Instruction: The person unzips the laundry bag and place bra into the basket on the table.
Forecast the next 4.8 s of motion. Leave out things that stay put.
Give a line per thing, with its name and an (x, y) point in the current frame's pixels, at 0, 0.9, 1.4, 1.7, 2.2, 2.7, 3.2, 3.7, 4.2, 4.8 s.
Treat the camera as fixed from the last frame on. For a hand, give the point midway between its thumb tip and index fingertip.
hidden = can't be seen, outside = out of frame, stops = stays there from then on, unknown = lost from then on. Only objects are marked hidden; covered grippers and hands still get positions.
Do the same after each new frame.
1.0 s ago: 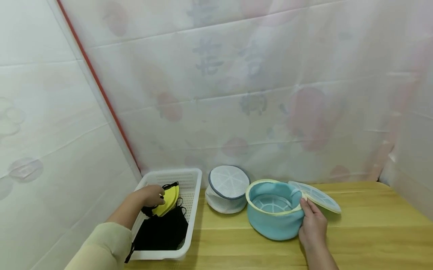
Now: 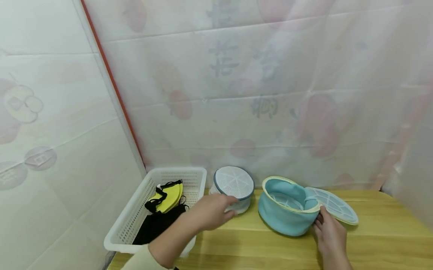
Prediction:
white mesh laundry bag with gray zipper: (233, 188) (233, 188) (232, 190) (232, 192) (239, 202) stops

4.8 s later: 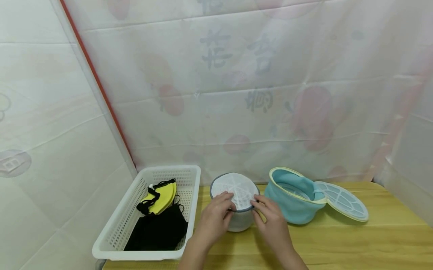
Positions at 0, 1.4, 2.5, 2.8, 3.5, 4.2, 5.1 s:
right hand: (259, 208) (258, 212) (249, 219) (253, 216) (254, 214) (260, 210) (260, 215)

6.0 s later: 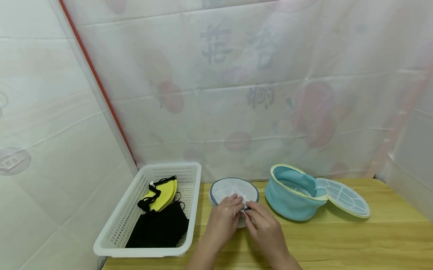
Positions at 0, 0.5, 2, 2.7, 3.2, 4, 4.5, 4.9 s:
left hand: (250, 210) (247, 208) (251, 209) (248, 206) (237, 202) (253, 209) (247, 208) (241, 204)
right hand: (252, 215) (252, 215) (256, 215) (260, 214) (262, 215) (258, 216) (261, 216) (263, 214)

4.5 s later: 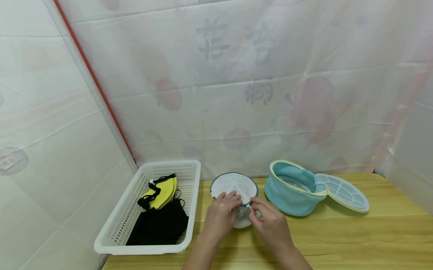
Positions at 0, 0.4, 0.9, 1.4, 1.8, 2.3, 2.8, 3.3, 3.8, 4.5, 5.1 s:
left hand: (246, 204) (240, 201) (241, 202) (249, 206) (250, 206) (245, 205) (237, 201) (249, 207) (249, 208) (238, 202) (248, 206)

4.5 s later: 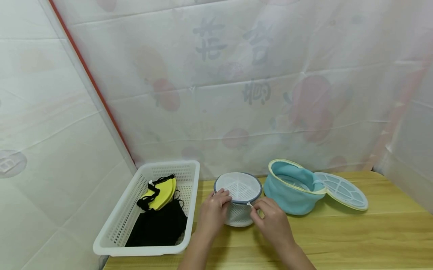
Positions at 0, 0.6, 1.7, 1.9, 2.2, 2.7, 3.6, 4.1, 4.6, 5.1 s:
left hand: (237, 202) (247, 206) (240, 203) (237, 201) (236, 200) (248, 206) (246, 204) (243, 201) (242, 200) (236, 197)

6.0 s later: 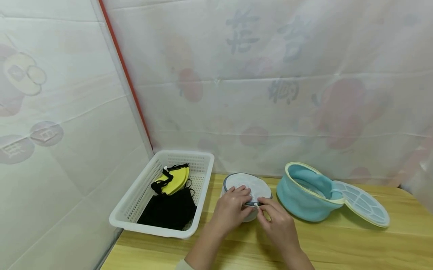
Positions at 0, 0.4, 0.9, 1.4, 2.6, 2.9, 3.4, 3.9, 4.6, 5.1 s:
left hand: (261, 205) (260, 205) (252, 201) (248, 198) (251, 201) (248, 200) (249, 200) (260, 207) (251, 193) (251, 199)
right hand: (267, 212) (265, 212) (269, 211) (269, 211) (270, 211) (272, 211) (272, 207) (262, 207) (270, 202) (274, 200)

